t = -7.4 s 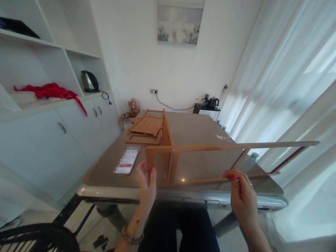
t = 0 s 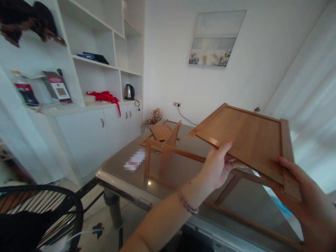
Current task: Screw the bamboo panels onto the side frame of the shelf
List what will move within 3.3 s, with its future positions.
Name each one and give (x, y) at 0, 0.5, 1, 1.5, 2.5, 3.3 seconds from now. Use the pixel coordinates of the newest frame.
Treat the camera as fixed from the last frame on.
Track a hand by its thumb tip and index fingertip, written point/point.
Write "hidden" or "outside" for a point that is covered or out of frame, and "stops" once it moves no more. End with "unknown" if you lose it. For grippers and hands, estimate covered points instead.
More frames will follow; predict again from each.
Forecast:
bamboo shelf panel: (247, 140) (230, 118) (236, 110) (248, 120) (230, 159) (221, 166)
bamboo side frame with attached panel: (202, 160) (202, 160) (202, 160) (202, 160) (218, 166) (212, 162)
left hand: (230, 143)/(229, 138) (227, 129)/(225, 124) (233, 134)/(234, 126) (239, 143)/(244, 126) (213, 164)/(203, 163) (204, 158)/(195, 158)
right hand: (273, 158)/(261, 158) (295, 165)/(283, 157) (278, 116)/(275, 118) (251, 115)/(250, 121) (235, 151)/(235, 156) (226, 154)/(229, 159)

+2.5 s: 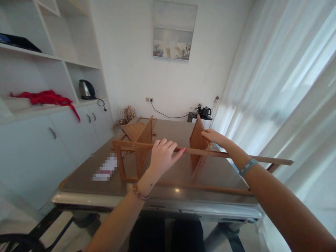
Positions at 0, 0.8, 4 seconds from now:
bamboo shelf panel: (198, 143) (192, 150) (193, 149)
bamboo side frame with attached panel: (188, 151) (184, 149) (174, 148)
left hand: (183, 150)/(175, 152) (175, 147)/(168, 149) (103, 134)/(105, 135)
right hand: (201, 135)/(202, 139) (195, 139)/(198, 142) (195, 137)/(195, 141)

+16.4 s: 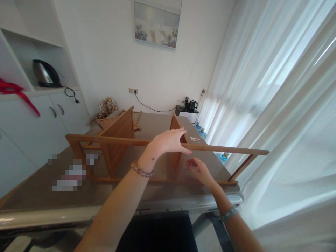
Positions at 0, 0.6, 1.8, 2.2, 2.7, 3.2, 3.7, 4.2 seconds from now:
bamboo side frame with attached panel: (171, 146) (172, 146) (172, 146) (170, 145) (168, 145) (178, 143) stops
small screw: hidden hidden hidden hidden (198, 157) (196, 157) (192, 151) hidden
left hand: (192, 155)/(187, 131) (192, 154)/(187, 131) (192, 154)/(187, 131) (192, 154)/(186, 131) (192, 155)/(187, 131) (190, 154)/(187, 135) (184, 149)/(185, 131) (188, 152)/(188, 131)
right hand: (189, 168)/(188, 169) (161, 167)/(159, 166) (155, 166)/(156, 168) (180, 175)/(176, 173) (198, 161)/(198, 162) (197, 163)/(197, 160) (189, 156)/(188, 154) (191, 151)/(188, 151)

